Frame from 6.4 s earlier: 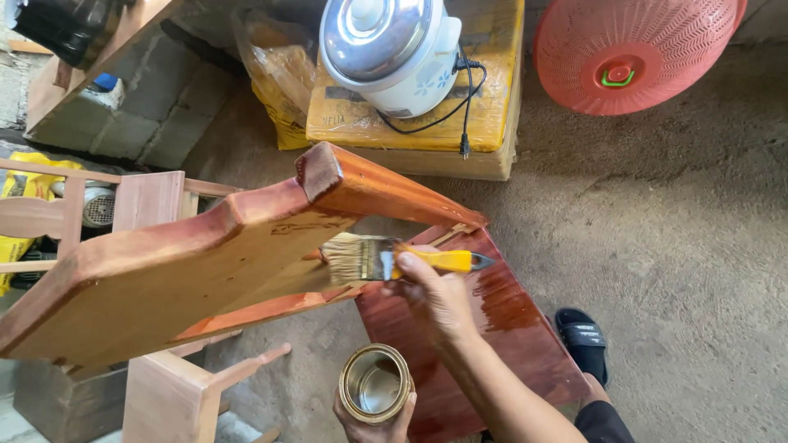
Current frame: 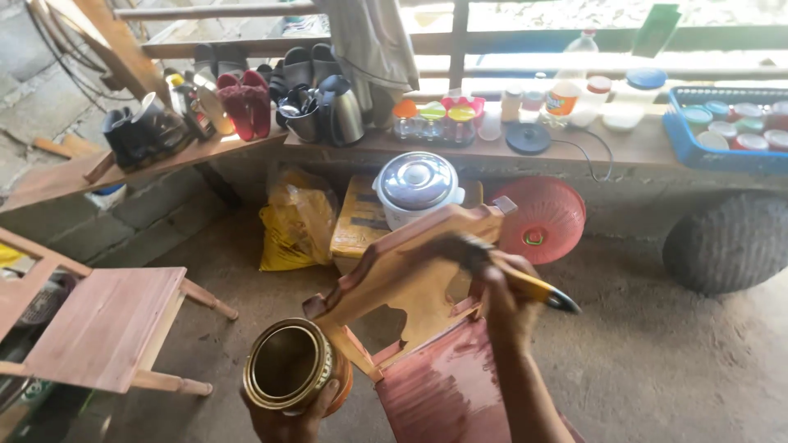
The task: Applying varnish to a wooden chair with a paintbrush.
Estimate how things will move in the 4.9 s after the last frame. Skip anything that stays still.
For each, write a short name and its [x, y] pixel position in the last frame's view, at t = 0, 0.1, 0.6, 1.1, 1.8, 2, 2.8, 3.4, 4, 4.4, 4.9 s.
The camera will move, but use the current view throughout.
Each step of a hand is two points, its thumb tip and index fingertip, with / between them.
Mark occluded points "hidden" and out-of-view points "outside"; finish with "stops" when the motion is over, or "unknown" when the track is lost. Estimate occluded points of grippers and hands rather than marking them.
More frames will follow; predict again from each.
paintbrush with yellow handle: [505, 271] [524, 271] [418, 298] [333, 341] [285, 310] [275, 314] [371, 265] [345, 330] [376, 379] outside outside
open orange varnish can: hidden hidden [282, 340] [250, 351] [271, 364] [275, 360] [267, 361] [268, 360] [272, 394] [297, 435] [304, 442]
right hand: [491, 271]/[492, 259] [498, 266]/[505, 258] [401, 292]/[406, 278] [313, 337]/[319, 326] [282, 303]/[293, 309] [266, 312]/[277, 315] [340, 266]/[346, 267] [326, 329]/[331, 322] [356, 368]/[361, 359] outside outside

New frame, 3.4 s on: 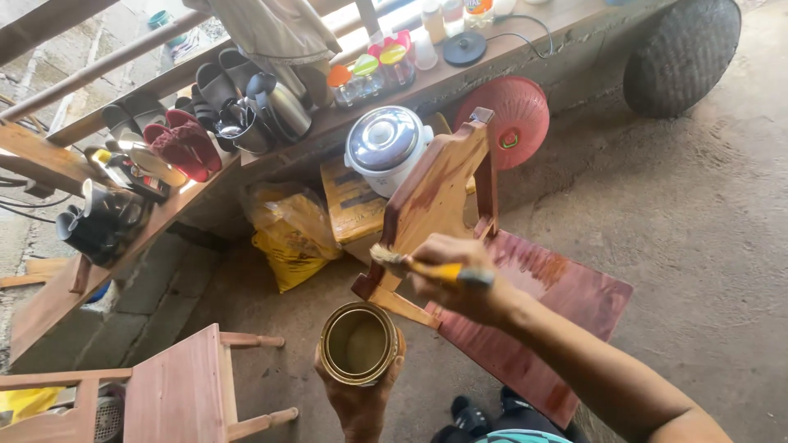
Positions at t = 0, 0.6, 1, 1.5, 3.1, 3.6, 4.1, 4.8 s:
paintbrush with yellow handle: [431, 268] [482, 294] [479, 412] [462, 404] [493, 356] [463, 390] [476, 404] [479, 376]
open orange varnish can: [359, 345] [383, 369] [425, 389] [430, 392] hidden [349, 345] [360, 354] [374, 368]
left hand: [400, 360]/[330, 339] [408, 394]/[354, 343] [435, 413]/[406, 355] [447, 426]/[436, 374] unknown
right hand: [414, 277]/[415, 269] [458, 295]/[458, 286] [459, 400]/[464, 394] [442, 408]/[453, 389] [493, 357]/[486, 344] [458, 382]/[454, 381] [470, 399]/[471, 390] [483, 375]/[477, 369]

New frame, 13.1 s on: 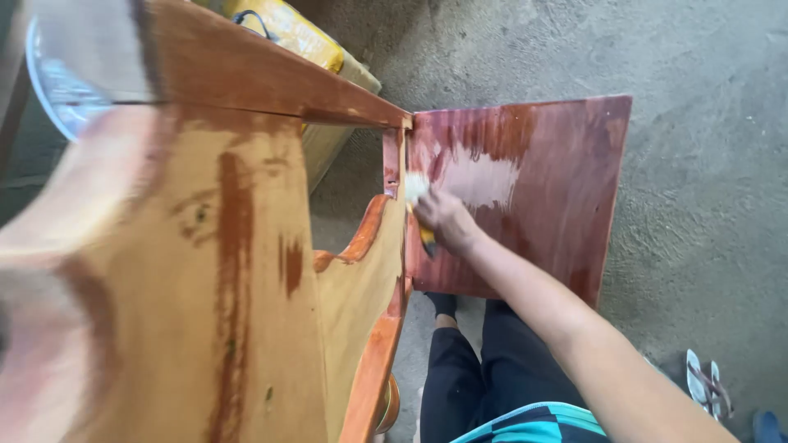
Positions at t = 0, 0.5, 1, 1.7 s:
paintbrush with yellow handle: [422, 215] [430, 312] [362, 387] outside
right hand: [426, 214]/[418, 205] [394, 300]/[402, 303] [355, 410]/[341, 384] outside

